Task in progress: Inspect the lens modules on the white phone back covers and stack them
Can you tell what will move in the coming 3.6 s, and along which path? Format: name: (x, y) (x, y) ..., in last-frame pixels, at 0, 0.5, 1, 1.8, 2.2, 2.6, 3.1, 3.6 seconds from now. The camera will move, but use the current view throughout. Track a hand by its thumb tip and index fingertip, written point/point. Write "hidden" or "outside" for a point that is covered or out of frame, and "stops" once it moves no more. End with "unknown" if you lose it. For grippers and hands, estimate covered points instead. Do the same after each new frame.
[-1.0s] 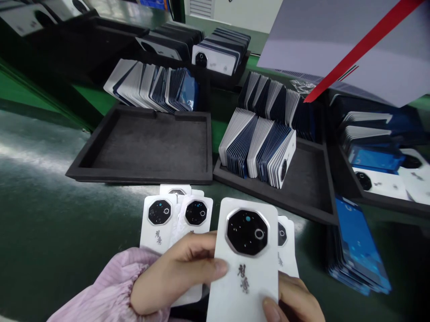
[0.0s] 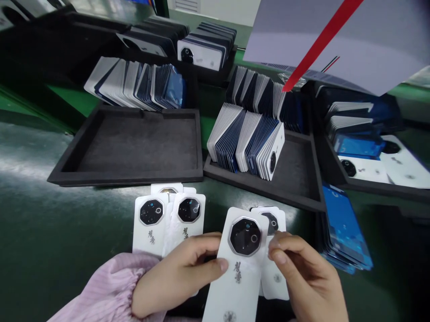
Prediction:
white phone back cover: (236, 271) (236, 272) (236, 273) (244, 265) (269, 247) stops
white phone back cover: (184, 234) (184, 234) (184, 234) (184, 234) (184, 234) (182, 249) (175, 244) (186, 245)
left hand: (236, 262)/(258, 264) (237, 263)/(258, 262) (236, 263)/(256, 263) (231, 253)/(245, 248) (185, 251)/(189, 267) (177, 258)/(178, 270) (171, 265)/(161, 267) (150, 208)/(156, 208)
right hand: (270, 246)/(271, 254) (260, 246)/(259, 254) (260, 244)/(259, 252) (265, 243)/(265, 257) (276, 228)/(284, 232) (198, 236)/(200, 227) (189, 228)/(197, 225) (199, 228)/(203, 254)

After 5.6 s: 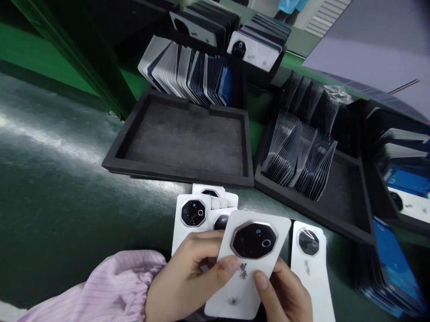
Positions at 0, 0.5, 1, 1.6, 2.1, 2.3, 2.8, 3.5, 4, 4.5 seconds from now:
white phone back cover: (245, 267) (247, 271) (254, 277) (256, 286) (260, 294) (261, 294) (257, 289) (255, 284) (244, 274) (251, 287)
left hand: (240, 255)/(233, 289) (241, 256)/(238, 286) (247, 259)/(249, 290) (249, 258)/(259, 275) (258, 277)/(242, 316) (258, 275)/(249, 313) (259, 271)/(254, 308) (254, 267)/(254, 298) (245, 263)/(242, 285) (248, 270)/(248, 293)

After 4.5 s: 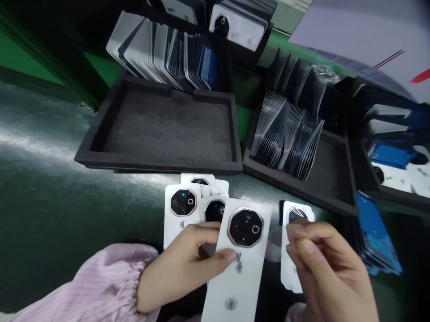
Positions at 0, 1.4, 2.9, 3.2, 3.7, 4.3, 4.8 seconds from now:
white phone back cover: (238, 264) (233, 264) (233, 264) (232, 264) (248, 259) (300, 249) (300, 249)
white phone back cover: (212, 222) (212, 222) (212, 222) (212, 222) (212, 222) (212, 222) (227, 240)
left hand: (237, 249)/(238, 270) (235, 255)/(235, 271) (236, 255)/(236, 271) (237, 256)/(237, 274) (239, 254)/(247, 263) (212, 247)/(230, 270) (207, 234)/(219, 265)
right hand: (291, 233)/(294, 242) (269, 228)/(268, 237) (262, 229)/(261, 235) (260, 227)/(259, 233) (270, 233)/(271, 248) (251, 253)/(246, 225) (232, 238)/(243, 257)

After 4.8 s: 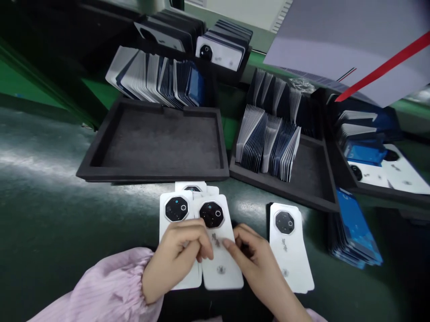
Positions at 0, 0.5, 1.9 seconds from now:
left hand: (198, 236)/(208, 264) (213, 232)/(218, 228) (218, 231)/(216, 249)

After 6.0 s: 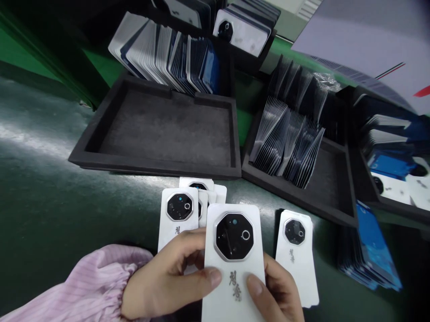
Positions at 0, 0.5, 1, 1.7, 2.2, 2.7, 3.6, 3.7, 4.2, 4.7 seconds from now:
white phone back cover: (234, 276) (234, 281) (230, 264) (227, 269) (232, 280) (233, 285) (234, 289) (234, 289) (233, 286) (234, 281)
left hand: (235, 277)/(255, 261) (235, 278)/(234, 296) (228, 253)/(232, 268) (229, 254)/(231, 269) (229, 267)/(237, 285) (229, 275)/(239, 293) (229, 281)/(243, 295) (228, 280)/(243, 293) (227, 277)/(242, 292) (231, 271)/(245, 288)

